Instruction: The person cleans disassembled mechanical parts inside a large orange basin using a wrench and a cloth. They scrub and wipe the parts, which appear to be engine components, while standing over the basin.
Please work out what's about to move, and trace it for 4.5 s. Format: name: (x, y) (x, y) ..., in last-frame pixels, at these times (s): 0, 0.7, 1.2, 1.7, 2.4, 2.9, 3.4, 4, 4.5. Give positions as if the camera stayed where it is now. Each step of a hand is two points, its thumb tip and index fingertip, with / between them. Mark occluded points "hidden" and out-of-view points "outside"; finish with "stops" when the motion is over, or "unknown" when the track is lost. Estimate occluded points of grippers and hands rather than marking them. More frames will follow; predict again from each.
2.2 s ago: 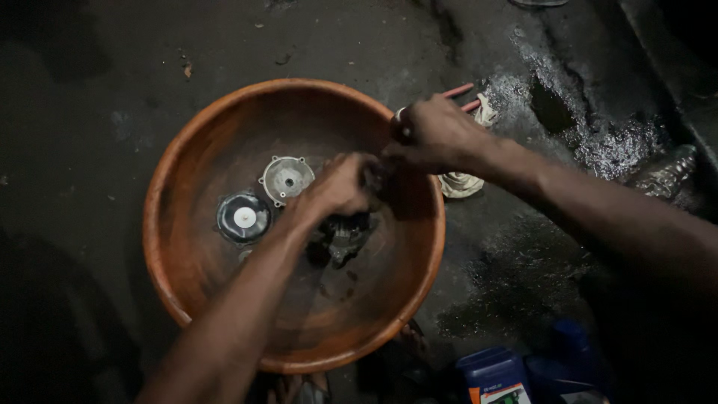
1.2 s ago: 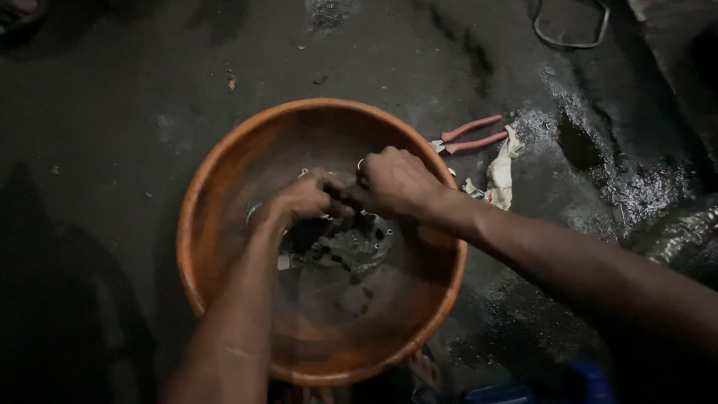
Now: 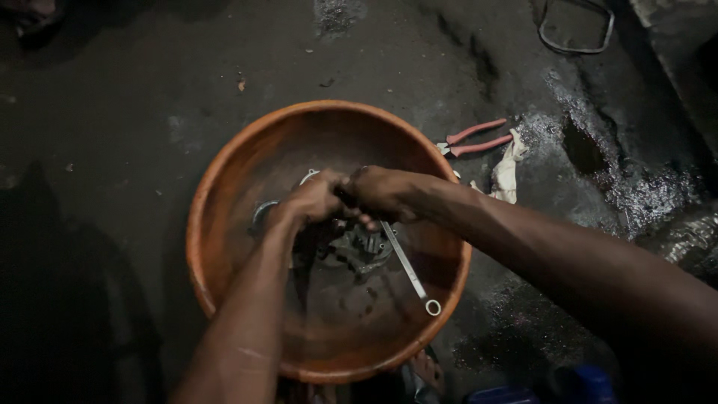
silver ring wrench: (406, 264) (431, 261) (413, 218) (396, 176) (381, 160) (328, 184) (384, 228) (371, 150) (262, 249)
metal carburetor body: (359, 238) (355, 234) (346, 231) (371, 222) (371, 222) (374, 223) (371, 225) (371, 217) (378, 231)
left hand: (341, 207)/(357, 196) (393, 220)/(379, 208) (393, 220)/(378, 210) (394, 218)/(362, 186) (393, 214)/(368, 194) (393, 224)/(378, 208) (384, 205)/(375, 197) (386, 207)/(375, 200) (388, 208)/(378, 206)
right hand: (337, 182)/(342, 209) (347, 185)/(359, 209) (369, 202)/(345, 186) (418, 186)/(402, 162) (395, 103)/(393, 105) (228, 166)/(231, 157) (443, 311)/(436, 295) (375, 98)/(377, 86) (270, 221)/(249, 194)

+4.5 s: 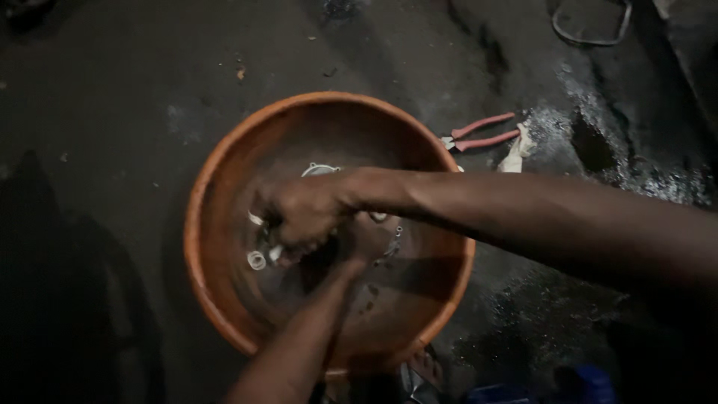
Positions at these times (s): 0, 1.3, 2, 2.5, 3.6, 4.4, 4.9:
silver ring wrench: (267, 254) hidden hidden (472, 159) (458, 159) (470, 160) hidden
left hand: (394, 209)/(383, 206) (396, 210)/(382, 191) (354, 200)/(368, 182) (360, 202)/(364, 171) (363, 208)/(368, 167) (366, 204)/(364, 157) (365, 206)/(362, 167)
right hand: (275, 224)/(253, 197) (362, 190)/(382, 176) (381, 197)/(387, 183) (377, 195)/(392, 183) (372, 200)/(381, 185) (374, 187)/(377, 181) (384, 191)/(374, 177)

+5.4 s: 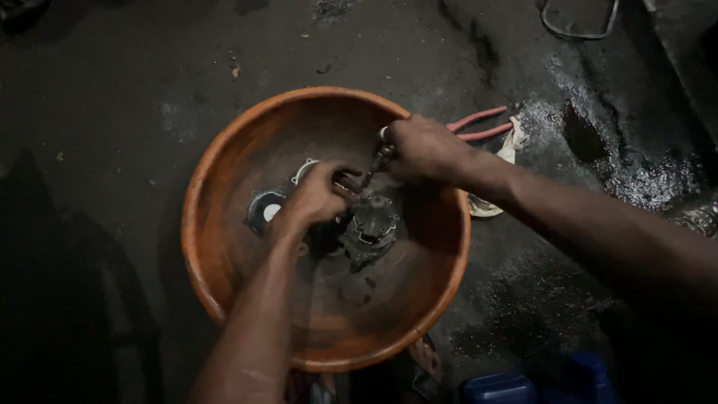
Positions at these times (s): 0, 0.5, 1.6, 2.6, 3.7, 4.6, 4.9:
silver ring wrench: hidden hidden (514, 166) (521, 171) (502, 184) (489, 212) (489, 212)
metal carburetor body: (368, 228) (366, 229) (364, 225) (366, 226) (364, 208) (390, 192) (399, 176)
left hand: (347, 205)/(352, 164) (354, 210)/(352, 166) (355, 185)/(338, 158) (367, 202)/(361, 193) (369, 257)/(362, 184) (370, 200)/(407, 172) (366, 196)/(424, 160)
right hand: (398, 166)/(388, 156) (398, 167)/(411, 152) (411, 167)/(412, 153) (415, 168)/(420, 160) (477, 120)/(461, 128) (411, 182)/(408, 159) (420, 178)/(415, 164)

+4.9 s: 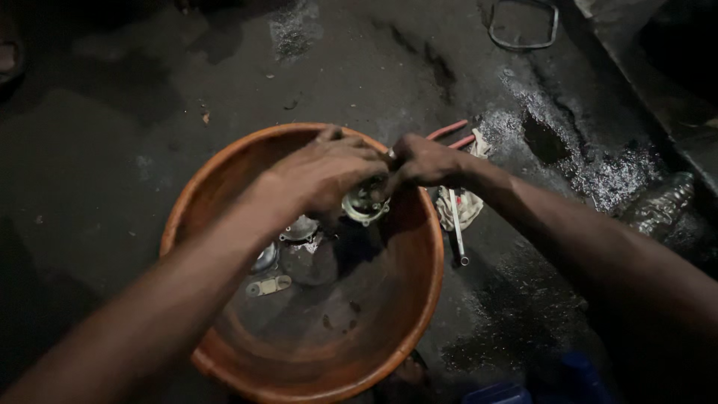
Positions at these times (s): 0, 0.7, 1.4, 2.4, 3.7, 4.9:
metal carburetor body: (363, 195) (549, 86) (616, 85) (604, 96) (393, 222) (342, 232)
dirty white cloth: (463, 200) (463, 200) (463, 200) (463, 200) (463, 200) (476, 162)
left hand: (333, 217)/(383, 178) (331, 186)/(333, 160) (328, 209)/(327, 189) (325, 208)/(323, 186) (307, 204)/(316, 190) (310, 231)/(312, 215)
right hand: (383, 195)/(379, 182) (555, 108)/(561, 106) (601, 112)/(618, 103) (598, 111)/(619, 109) (413, 206)/(402, 201) (463, 194)/(463, 194)

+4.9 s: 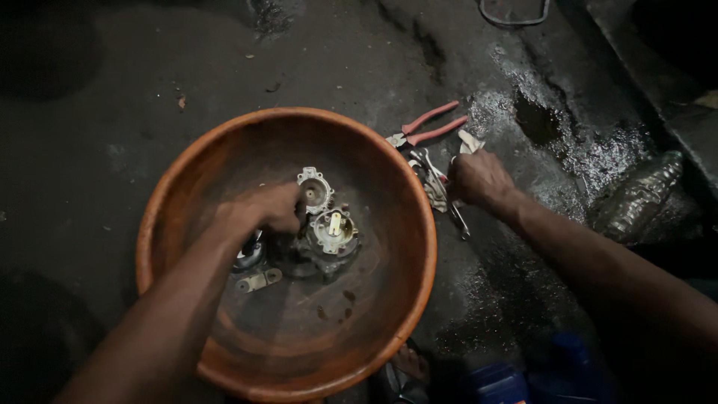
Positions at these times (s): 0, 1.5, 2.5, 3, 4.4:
dirty white cloth: (467, 151) (410, 194) stops
green-handled screwdriver: hidden (343, 178) (338, 207) (319, 179) (360, 157)
left hand: (293, 229)/(296, 211) (314, 134)/(333, 140) (290, 124)/(294, 129) (303, 182)/(308, 176) (356, 188)/(361, 187)
right hand: (455, 184)/(455, 184) (359, 214)/(352, 202) (335, 219)/(351, 218) (346, 191)/(340, 176) (363, 103)/(364, 88)

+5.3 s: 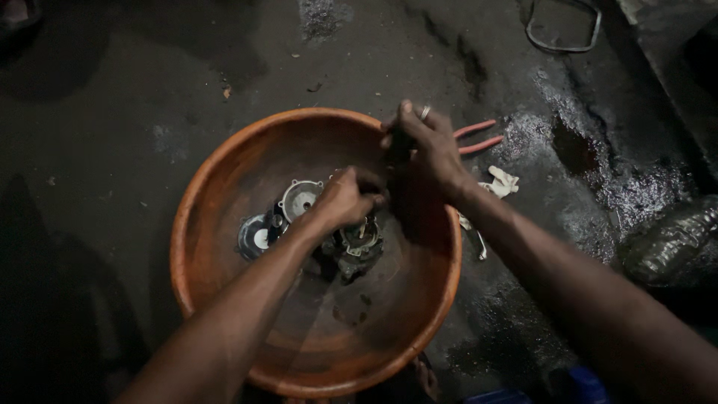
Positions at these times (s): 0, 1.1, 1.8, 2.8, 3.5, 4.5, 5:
metal carburetor body: (357, 237) (356, 225) (356, 224) (349, 224) (351, 227) (349, 225) (346, 221)
green-handled screwdriver: (392, 168) (393, 190) (394, 192) (386, 196) stops
left hand: (377, 200)/(381, 190) (365, 267)/(374, 209) (357, 271)/(376, 207) (351, 267)/(378, 213) (362, 272)/(374, 207) (382, 267)/(386, 198) (360, 268)/(380, 206)
right hand: (405, 107)/(391, 133) (419, 123)/(412, 139) (424, 117)/(415, 141) (402, 136)/(406, 151) (413, 122)/(408, 141) (416, 129)/(406, 147) (420, 119)/(419, 139)

